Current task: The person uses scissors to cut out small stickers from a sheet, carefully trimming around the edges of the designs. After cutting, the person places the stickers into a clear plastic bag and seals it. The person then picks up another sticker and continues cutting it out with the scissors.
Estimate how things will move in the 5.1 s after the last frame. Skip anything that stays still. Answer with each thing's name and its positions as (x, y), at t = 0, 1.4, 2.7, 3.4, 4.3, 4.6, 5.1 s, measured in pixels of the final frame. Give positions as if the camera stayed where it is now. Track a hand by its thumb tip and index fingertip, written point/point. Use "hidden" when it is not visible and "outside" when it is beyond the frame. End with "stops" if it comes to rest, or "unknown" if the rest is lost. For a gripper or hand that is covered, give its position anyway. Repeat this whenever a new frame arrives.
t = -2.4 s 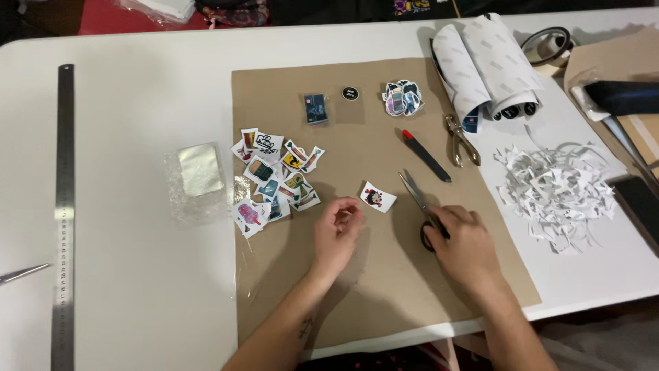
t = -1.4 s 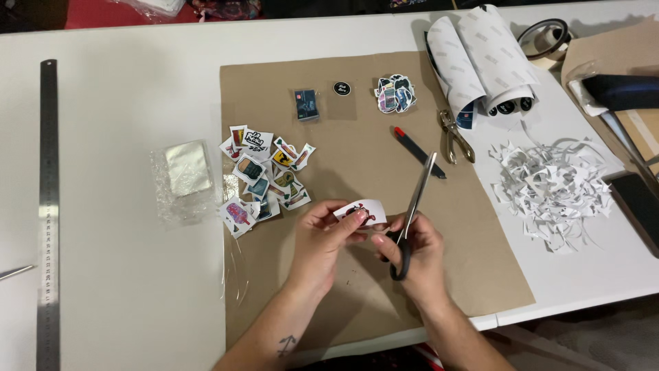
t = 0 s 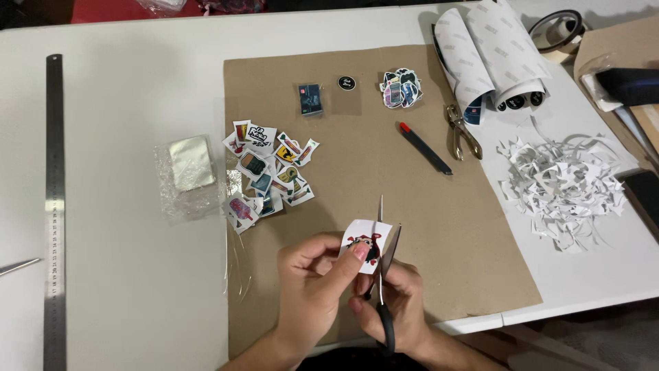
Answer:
cartoon girl sticker with red hearts: (364, 246) (364, 257) (365, 269) (371, 268) (370, 263) (373, 263) (380, 264)
left hand: (365, 248)/(360, 270) (367, 257)/(357, 278) (368, 259)/(361, 254) (372, 252)/(368, 263) (363, 251)/(356, 266) (363, 252)/(360, 267) (369, 254)/(373, 265)
right hand: (351, 297)/(364, 296) (363, 305)/(370, 306) (366, 305)/(372, 304) (368, 305)/(372, 300) (367, 296)/(368, 295) (366, 291)/(372, 293) (371, 294)/(374, 294)

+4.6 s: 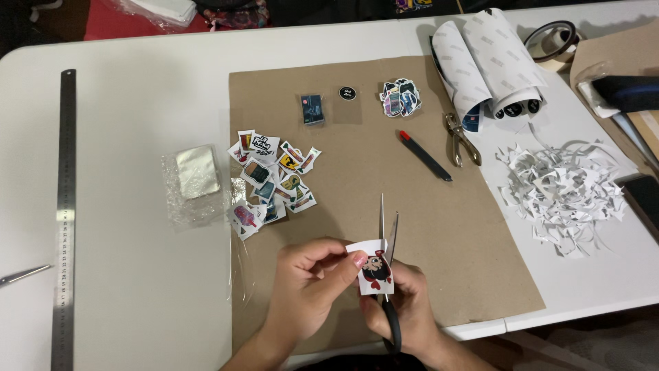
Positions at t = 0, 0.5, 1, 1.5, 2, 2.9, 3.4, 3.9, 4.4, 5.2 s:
cartoon girl sticker with red hearts: (373, 268) (379, 269) (381, 274) (376, 272) (368, 269) (368, 259) (367, 259) (363, 257) (364, 251) (363, 250)
left hand: (363, 257)/(360, 272) (369, 259)/(373, 270) (370, 260)/(371, 265) (369, 253)/(367, 257) (371, 245)/(366, 248) (375, 262)/(377, 267) (379, 263)/(369, 277) (374, 263)/(367, 264) (373, 259)/(369, 281) (370, 257)/(367, 277)
right hand: (366, 297)/(373, 299) (371, 299)/(374, 300) (377, 300)/(386, 302) (374, 298)/(381, 300) (375, 308)/(382, 307) (372, 301)/(379, 302) (371, 301)/(384, 306) (367, 307)/(381, 309) (366, 300)/(382, 306) (366, 300)/(376, 304)

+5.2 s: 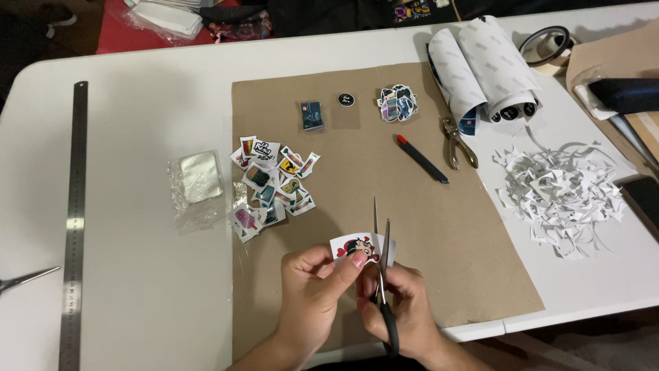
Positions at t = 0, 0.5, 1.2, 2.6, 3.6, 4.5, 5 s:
cartoon girl sticker with red hearts: (357, 249) (355, 249) (360, 255) (366, 258) stops
left hand: (364, 256)/(362, 275) (364, 258)/(364, 270) (367, 264)/(370, 258) (376, 265)/(380, 264) (367, 257)/(368, 267) (371, 257)/(372, 275) (370, 258)/(372, 275)

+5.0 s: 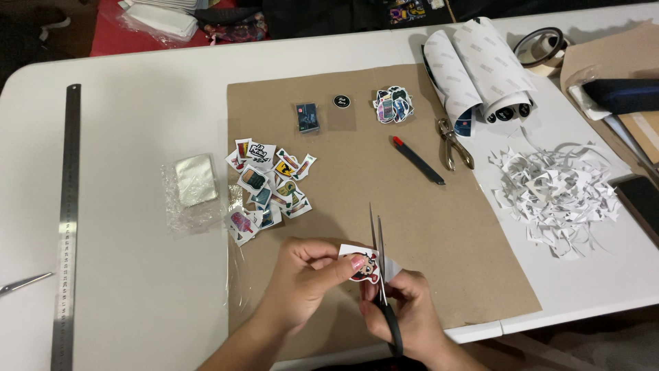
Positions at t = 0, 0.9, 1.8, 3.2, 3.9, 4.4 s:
black-handled scissors: (381, 284) (386, 291) (389, 296) (393, 289) (391, 290) (387, 295)
cartoon girl sticker with red hearts: (360, 264) (364, 271) (359, 249) (368, 259) (367, 260) (367, 265)
left hand: (366, 262)/(368, 278) (368, 269)/(369, 274) (365, 255)/(364, 259) (375, 267)/(367, 279) (373, 270)/(369, 268) (370, 276)/(356, 276)
right hand: (360, 302)/(372, 304) (369, 312)/(379, 312) (366, 326)/(369, 312) (369, 306)/(381, 309) (374, 314)/(382, 315) (380, 329)/(390, 329)

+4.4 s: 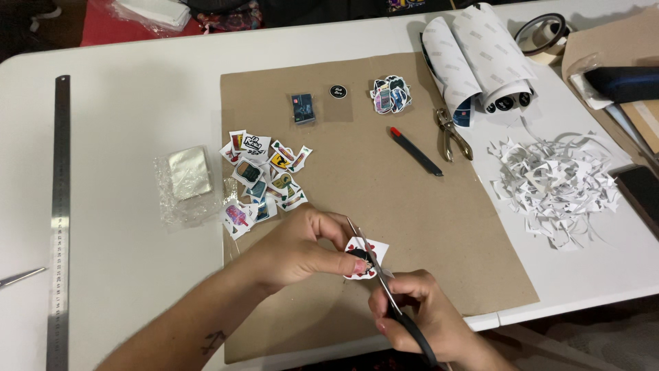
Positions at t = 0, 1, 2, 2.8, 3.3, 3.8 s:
left hand: (366, 270)/(352, 270) (370, 266)/(363, 269) (367, 256)/(373, 264) (367, 260)/(372, 263) (370, 266)/(370, 264) (370, 270)/(369, 268)
right hand: (377, 323)/(387, 323) (367, 310)/(377, 308) (369, 302)/(379, 302) (366, 305)/(379, 304) (371, 308)/(385, 310) (374, 310)/(385, 310)

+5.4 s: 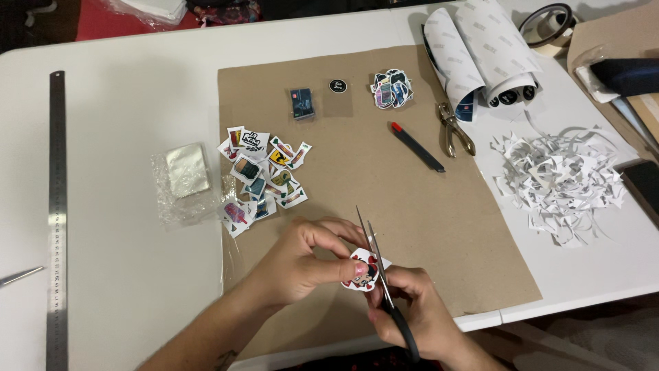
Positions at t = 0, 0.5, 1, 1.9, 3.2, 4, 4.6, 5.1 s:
black-handled scissors: (383, 285) (382, 285) (386, 278) (390, 287) (391, 277) (435, 307) (396, 321) (390, 294)
cartoon girl sticker with red hearts: (362, 270) (361, 271) (371, 264) (366, 272) (368, 253) (327, 222) (342, 234) (349, 248)
left hand: (368, 271)/(363, 275) (366, 270)/(362, 275) (374, 266)/(374, 268) (371, 273)/(365, 277) (377, 259)/(380, 259) (332, 226)/(334, 238) (348, 241)/(353, 243) (357, 254)/(360, 245)
right hand: (370, 311)/(380, 310) (367, 310)/(378, 309) (367, 300)/(376, 299) (377, 312)/(385, 313) (371, 297)/(381, 299) (458, 345)/(430, 311) (382, 366)/(389, 346) (373, 318)/(381, 315)

